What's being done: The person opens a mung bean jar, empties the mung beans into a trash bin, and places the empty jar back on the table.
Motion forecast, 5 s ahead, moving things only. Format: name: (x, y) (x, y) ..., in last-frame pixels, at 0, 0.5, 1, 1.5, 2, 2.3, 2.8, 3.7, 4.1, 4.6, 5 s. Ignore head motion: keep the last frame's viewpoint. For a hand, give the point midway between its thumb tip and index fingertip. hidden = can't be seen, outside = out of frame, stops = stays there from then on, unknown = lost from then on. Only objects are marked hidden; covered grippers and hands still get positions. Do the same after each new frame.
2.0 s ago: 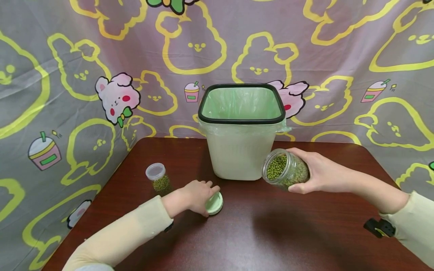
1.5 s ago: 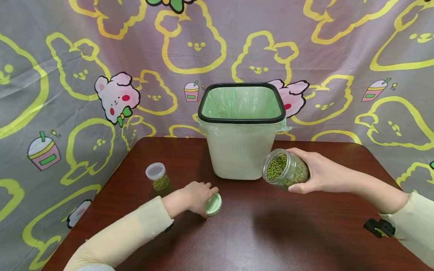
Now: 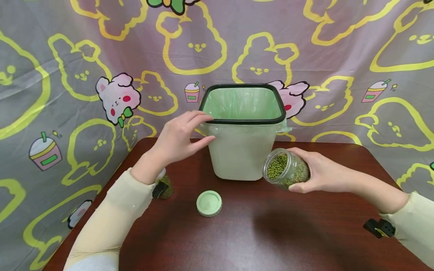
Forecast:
clear mung bean jar: (286, 169) (286, 168) (286, 168) (286, 165) (293, 148) (295, 133) (300, 106) (281, 76) (271, 71) (260, 64) (259, 65)
left hand: (213, 129) (216, 102) (220, 105) (222, 108) stops

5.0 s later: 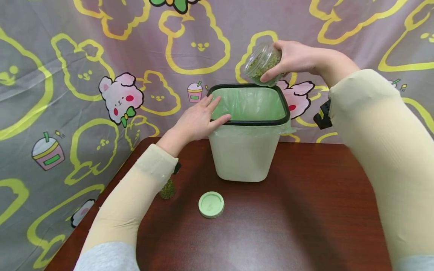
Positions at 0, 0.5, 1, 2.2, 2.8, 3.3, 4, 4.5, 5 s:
clear mung bean jar: (263, 64) (262, 73) (264, 66) (266, 72) (267, 73) (271, 67) (269, 73) stops
right hand: (264, 67) (263, 76) (265, 68) (266, 70) (267, 71) (271, 64) (268, 71) stops

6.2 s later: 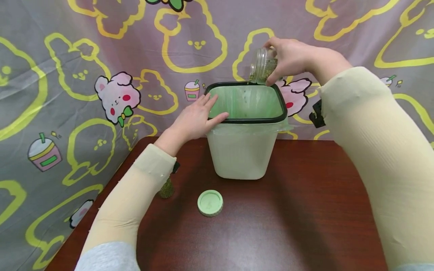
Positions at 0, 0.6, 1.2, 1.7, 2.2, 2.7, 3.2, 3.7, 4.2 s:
clear mung bean jar: (264, 66) (264, 61) (265, 67) (266, 65) (265, 56) (267, 66) (266, 66) (265, 59) (265, 67)
right hand: (266, 63) (265, 62) (265, 65) (266, 63) (266, 54) (266, 63) (266, 64) (266, 59) (265, 63)

